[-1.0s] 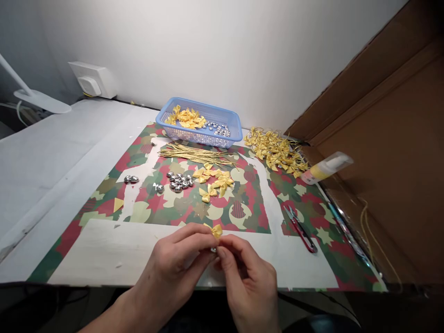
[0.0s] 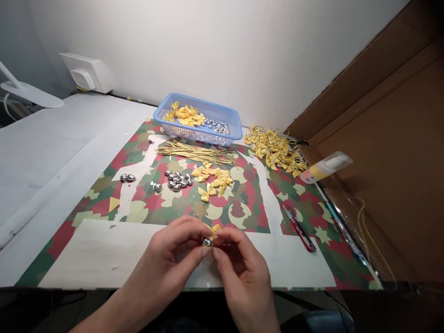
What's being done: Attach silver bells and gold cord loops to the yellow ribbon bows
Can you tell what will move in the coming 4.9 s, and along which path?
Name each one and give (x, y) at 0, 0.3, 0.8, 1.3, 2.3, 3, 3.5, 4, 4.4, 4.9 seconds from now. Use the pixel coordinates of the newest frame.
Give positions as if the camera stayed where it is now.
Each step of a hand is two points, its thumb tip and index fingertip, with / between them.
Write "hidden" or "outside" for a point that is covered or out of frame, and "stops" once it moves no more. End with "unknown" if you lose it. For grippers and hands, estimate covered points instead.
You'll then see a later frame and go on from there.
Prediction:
yellow ribbon bow: (216, 228) (211, 233) (203, 233) (214, 239) hidden hidden hidden (221, 248) (223, 258) (223, 253)
small silver bell: (207, 241) (196, 234) (196, 236) (205, 244) (204, 237) (205, 240) (207, 242) (213, 251) (212, 261) (211, 269)
left hand: (206, 243)/(216, 241) (197, 236)/(201, 231) (194, 237)/(198, 234) (202, 244)/(210, 239) (205, 237)/(207, 228) (205, 242)/(208, 233) (202, 243)/(213, 242) (209, 249)/(213, 252) (206, 261)/(214, 263) (203, 266)/(220, 273)
right hand: (218, 247)/(213, 240) (225, 242)/(219, 236) (216, 244)/(204, 253) (237, 233)/(230, 242) (224, 233)/(218, 220) (220, 236)/(208, 236) (219, 243)/(209, 238) (267, 254)/(255, 258) (270, 243)/(259, 253) (238, 250)/(232, 251)

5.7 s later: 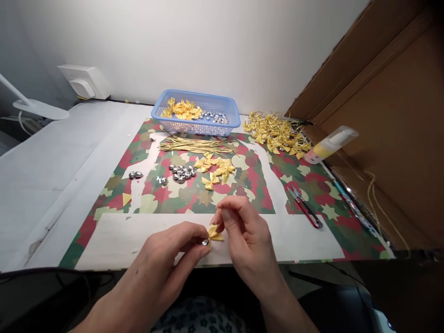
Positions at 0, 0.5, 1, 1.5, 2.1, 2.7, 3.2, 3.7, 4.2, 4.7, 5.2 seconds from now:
yellow ribbon bow: (214, 235) (213, 221) (200, 225) (201, 234) (202, 228) (205, 227) (214, 229) (209, 229) (214, 219) (211, 224) (211, 225)
small silver bell: (205, 241) (207, 229) (202, 233) (196, 238) (199, 238) (200, 235) (206, 235) (209, 237) (207, 225) (205, 229) (205, 231)
left hand: (202, 242)/(210, 244) (207, 228)/(216, 227) (195, 231)/(194, 236) (189, 241)/(193, 248) (199, 240)/(191, 214) (199, 223)/(204, 218) (200, 230)/(213, 227) (207, 229)/(208, 214) (206, 213)/(212, 217) (206, 215)/(210, 226) (206, 217)/(210, 228)
right hand: (224, 210)/(216, 211) (236, 195)/(228, 197) (222, 229)/(214, 236) (211, 225)/(205, 226) (220, 225)/(205, 229) (228, 222)/(211, 216) (246, 234)/(225, 222) (260, 214)/(261, 199) (243, 220)/(237, 220) (238, 217)/(217, 218) (239, 217)/(219, 223)

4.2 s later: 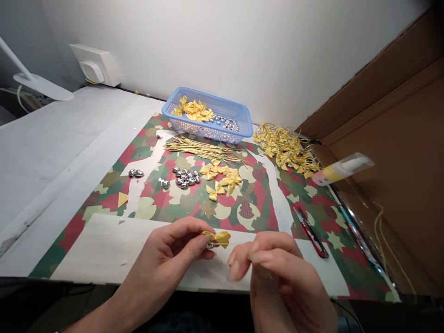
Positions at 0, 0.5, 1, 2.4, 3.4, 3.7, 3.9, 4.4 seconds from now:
yellow ribbon bow: (219, 239) (215, 244) (216, 245) (217, 251) (217, 247) (218, 252) (219, 255) (217, 260)
small silver bell: (210, 245) (208, 250) (208, 252) (208, 257) hidden hidden hidden hidden
left hand: (211, 231)/(217, 236) (210, 233)/(214, 246) (210, 235)/(213, 249) (214, 236)/(218, 251) (211, 243)/(219, 247) (204, 252)/(216, 254) (203, 257)/(217, 264) (205, 260)/(214, 274)
right hand: (259, 252)/(257, 258) (247, 242)/(223, 239) (249, 242)/(224, 245) (248, 238)/(228, 247) (244, 257)/(227, 259) (240, 263)/(228, 256) (243, 265)/(228, 259) (244, 265)/(225, 258)

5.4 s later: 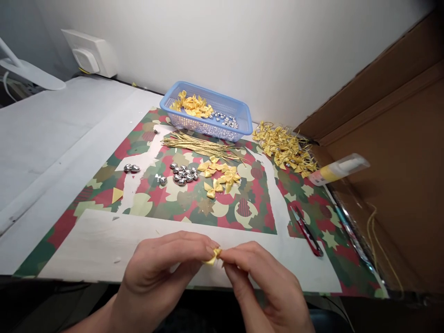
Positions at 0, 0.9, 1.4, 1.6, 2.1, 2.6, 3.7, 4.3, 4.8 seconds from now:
yellow ribbon bow: (214, 255) (215, 267) (217, 263) (217, 260) (210, 253) (215, 244) (212, 253) (218, 256) (221, 255)
small silver bell: hidden hidden (204, 268) (207, 271) (209, 261) (210, 252) (209, 262) (213, 266) (210, 267)
left hand: (202, 255)/(218, 258) (211, 256)/(222, 268) (214, 248)/(217, 262) (214, 244)/(216, 259) (210, 241)/(209, 244) (212, 254)/(214, 251) (215, 264)/(217, 244) (217, 268)/(221, 256) (211, 245)/(219, 253)
right hand: (228, 264)/(215, 263) (206, 249)/(212, 255) (231, 193)/(239, 196) (232, 192)/(243, 198) (220, 245)/(220, 257) (228, 239)/(228, 264) (226, 228)/(218, 236) (238, 204)/(229, 200) (243, 209)/(233, 203)

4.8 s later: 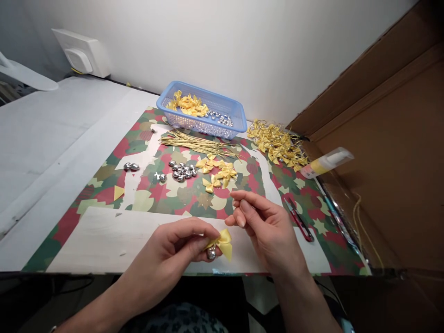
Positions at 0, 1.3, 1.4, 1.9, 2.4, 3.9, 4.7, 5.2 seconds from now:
yellow ribbon bow: (221, 242) (215, 238) (215, 238) (210, 234) (214, 232) (214, 254) (226, 228) (219, 237)
small silver bell: (212, 253) (212, 244) (210, 243) (211, 242) (214, 240) (208, 258) (223, 230) (213, 242)
left hand: (212, 234)/(220, 241) (215, 243)/(219, 239) (214, 241)/(218, 237) (211, 241)/(215, 210) (216, 242)/(219, 215) (214, 258)/(218, 240) (215, 241)/(222, 230) (214, 230)/(220, 234)
right hand: (240, 199)/(231, 195) (234, 236)/(229, 236) (235, 226)/(229, 230) (218, 227)/(227, 251) (218, 228)/(227, 248) (240, 203)/(237, 201) (239, 241)/(233, 246) (254, 242)/(240, 234)

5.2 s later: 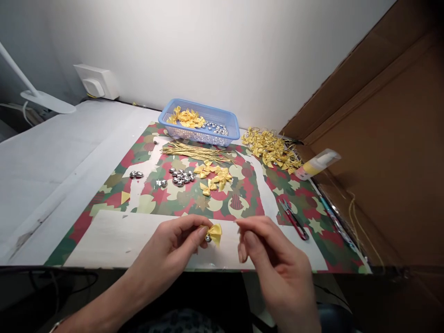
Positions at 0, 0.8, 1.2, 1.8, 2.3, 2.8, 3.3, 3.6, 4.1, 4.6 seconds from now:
yellow ribbon bow: (214, 234) (204, 236) (208, 227) (210, 225) (206, 226) (206, 226) (206, 226) (206, 226) (206, 226) hidden
gold cord piece: hidden hidden hidden hidden hidden hidden hidden (199, 140) (194, 214) (200, 222)
left hand: (208, 226)/(214, 231) (202, 233)/(214, 228) (198, 225)/(209, 225) (199, 228)/(213, 229) (163, 174)/(171, 172) (200, 142)/(198, 141) (201, 149)/(199, 143) (205, 138)/(203, 134) (198, 180)/(197, 179) (191, 187)/(192, 182)
right hand: (242, 234)/(230, 227) (215, 230)/(209, 235) (216, 220)/(211, 220) (225, 203)/(220, 202) (221, 216)/(216, 212) (224, 213)/(216, 221) (226, 213)/(218, 223) (225, 213)/(218, 221) (228, 214)/(219, 207) (208, 225)/(188, 225)

